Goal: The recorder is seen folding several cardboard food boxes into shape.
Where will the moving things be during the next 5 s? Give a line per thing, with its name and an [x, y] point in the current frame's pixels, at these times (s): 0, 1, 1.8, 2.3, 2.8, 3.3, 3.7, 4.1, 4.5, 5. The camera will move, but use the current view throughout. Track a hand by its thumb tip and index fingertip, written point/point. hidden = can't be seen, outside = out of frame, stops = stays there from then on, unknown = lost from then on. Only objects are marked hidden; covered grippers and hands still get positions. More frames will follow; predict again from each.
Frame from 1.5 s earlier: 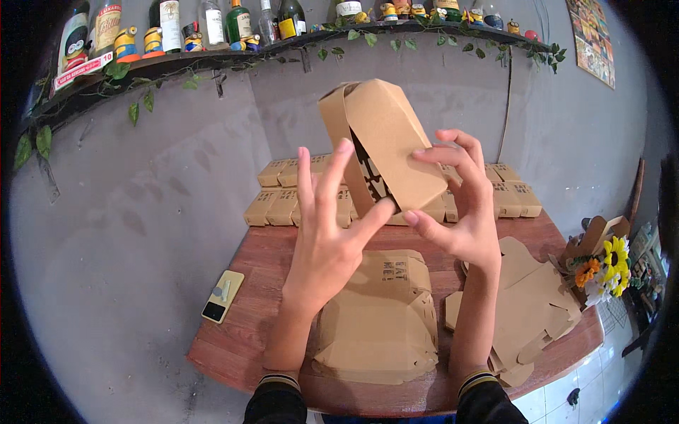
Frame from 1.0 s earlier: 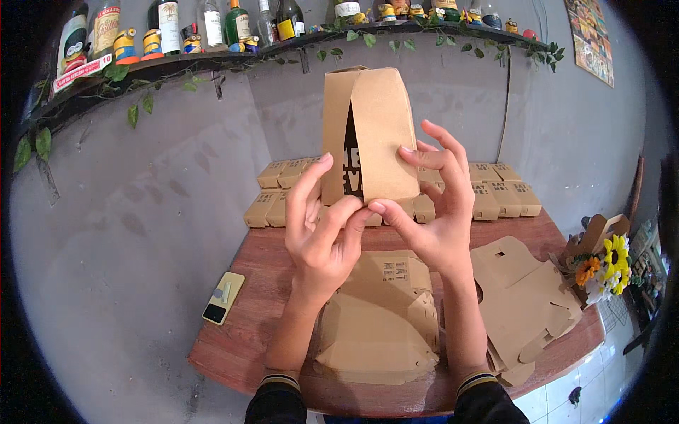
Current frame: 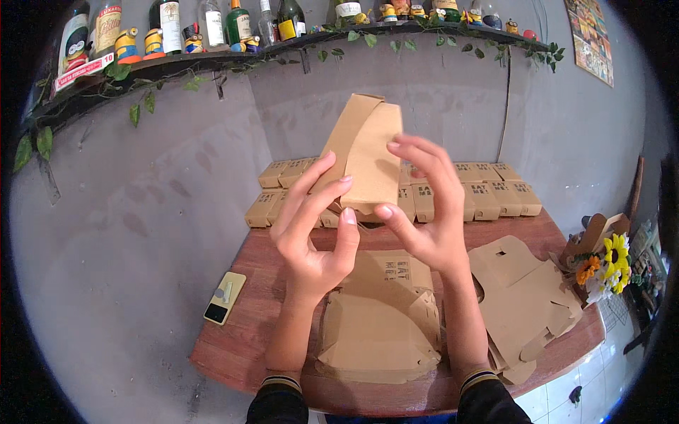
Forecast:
folded brown cardboard food box: [361, 154] [396, 161] [376, 176] [378, 175] [370, 165] [385, 174] [375, 170] [370, 166] stops
left hand: [345, 210]/[345, 177] [354, 220]/[354, 189] [366, 232]/[336, 190] [341, 209]/[318, 151] [161, 329]/[113, 260] [233, 380]/[234, 389] [219, 355]/[221, 363] [211, 357]/[211, 362] [202, 369]/[204, 372] [200, 410]/[202, 406]
right hand: [372, 214]/[383, 156] [385, 222]/[403, 159] [400, 207]/[444, 116] [404, 202]/[428, 134] [383, 198]/[375, 167] [389, 187]/[382, 179] [381, 183]/[372, 172] [377, 180]/[370, 169] [375, 191]/[365, 170] [353, 274]/[351, 255]

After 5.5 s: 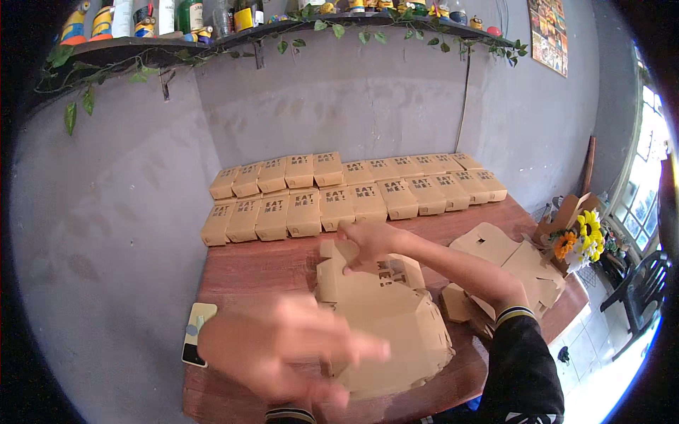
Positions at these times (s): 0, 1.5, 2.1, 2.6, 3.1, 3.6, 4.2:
brown cardboard food box blank: [384, 313] [384, 208] [354, 163] [341, 204] [332, 225] [324, 200] [340, 173]
left hand: [336, 399]/[371, 358] [326, 242]/[322, 199] [346, 197]/[346, 186] [333, 189]/[333, 177] [343, 207]/[342, 196] [351, 205]/[350, 190] [349, 209]/[338, 159]
right hand: [349, 274]/[343, 237] [434, 172]/[438, 146] [370, 187]/[370, 157] [365, 197]/[360, 178] [373, 224]/[366, 210] [371, 199]/[374, 191] [371, 208]/[354, 164]

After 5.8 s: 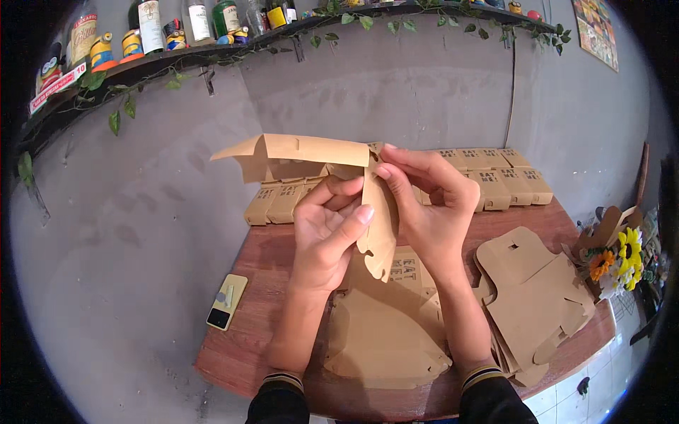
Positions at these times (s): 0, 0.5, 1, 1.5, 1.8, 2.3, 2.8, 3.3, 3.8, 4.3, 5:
brown cardboard food box blank: [339, 180] [327, 188] [329, 176] [334, 175] [319, 162] [289, 193] [285, 187] [281, 205] [254, 163] [283, 151] [334, 145]
left hand: [361, 211]/[361, 178] [362, 219]/[352, 188] [315, 208]/[315, 152] [328, 199]/[336, 151] [336, 205]/[350, 176] [351, 206]/[352, 176] [349, 191]/[345, 165] [338, 200]/[335, 169] [316, 216]/[319, 173] [366, 226]/[352, 180] [389, 228]/[391, 167]
right hand: [381, 167]/[388, 151] [375, 172]/[375, 153] [372, 257]/[349, 223] [357, 265]/[349, 228] [364, 244]/[360, 209] [368, 199]/[376, 180] [365, 178]/[373, 169] [365, 188]/[369, 177] [343, 228]/[344, 205] [344, 205]/[384, 140] [391, 164]/[400, 139]

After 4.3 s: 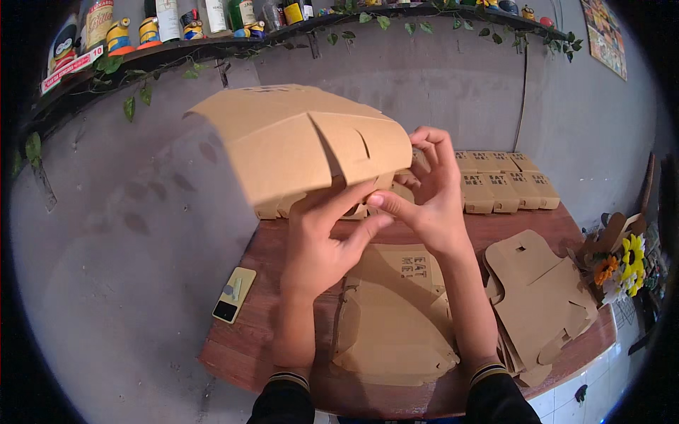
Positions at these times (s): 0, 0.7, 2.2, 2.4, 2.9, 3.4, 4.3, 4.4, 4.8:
brown cardboard food box blank: [308, 143] [356, 140] [397, 227] [404, 244] [410, 251] [411, 242] [385, 233] [383, 228] [380, 208]
left hand: [386, 221]/[376, 175] [407, 224]/[412, 164] [376, 182]/[386, 183] [381, 189]/[392, 193] [408, 207]/[411, 220] [416, 236]/[415, 194] [386, 206]/[374, 156] [381, 201]/[372, 152] [389, 206]/[367, 149]
right hand: [367, 198]/[407, 138] [409, 162]/[419, 139] [407, 188]/[396, 167] [414, 204]/[403, 185] [428, 228]/[424, 214] [437, 201]/[433, 189] [427, 204]/[401, 154] [418, 210]/[393, 175] [403, 237]/[404, 219]

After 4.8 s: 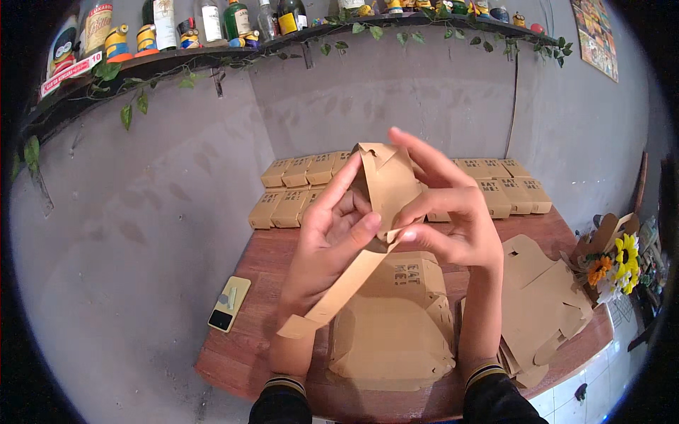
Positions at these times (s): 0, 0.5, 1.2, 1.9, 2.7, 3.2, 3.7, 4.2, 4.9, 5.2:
brown cardboard food box blank: [371, 217] [350, 188] [338, 185] [368, 211] [336, 190] [406, 180] [347, 167] [348, 122] [323, 137] [320, 145]
left hand: [381, 214]/[358, 159] [371, 206]/[320, 150] [360, 204]/[319, 147] [411, 261]/[372, 177] [389, 225]/[396, 193] [396, 256]/[425, 237] [348, 198]/[355, 173] [377, 192]/[366, 176] [392, 210]/[379, 200] [386, 201]/[380, 201]
right hand: [395, 245]/[396, 227] [391, 196]/[397, 182] [384, 193]/[389, 182] [406, 247]/[425, 140] [381, 209]/[391, 148] [472, 148]/[471, 157] [422, 159]/[418, 168] [405, 181]/[401, 160] [418, 195]/[413, 164] [411, 199]/[407, 170]

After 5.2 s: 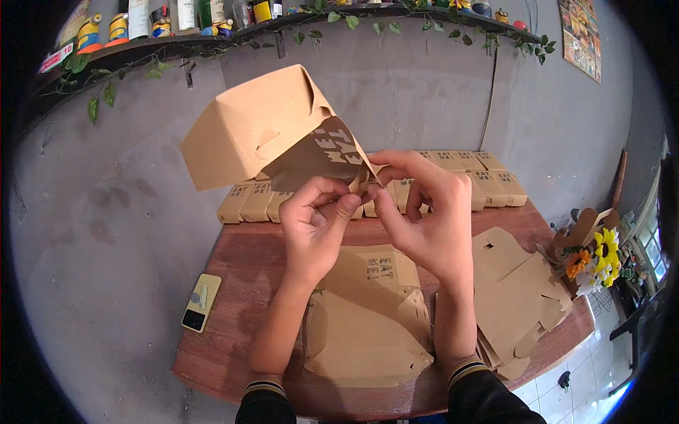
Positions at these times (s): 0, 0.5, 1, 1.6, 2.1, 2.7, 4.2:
brown cardboard food box blank: [286, 136] [287, 152] [277, 156] [292, 159] [278, 167] [374, 131] [382, 113]
left hand: [356, 194]/[350, 194] [346, 185]/[354, 178] [354, 189]/[354, 165] [355, 195]/[361, 174] [348, 196]/[354, 178] [339, 211]/[332, 196] [326, 182]/[331, 181]
right hand: [383, 192]/[379, 162] [379, 193]/[374, 161] [375, 189]/[371, 162] [371, 204]/[370, 163] [371, 198]/[360, 156] [433, 165]/[435, 151] [365, 184]/[370, 180]

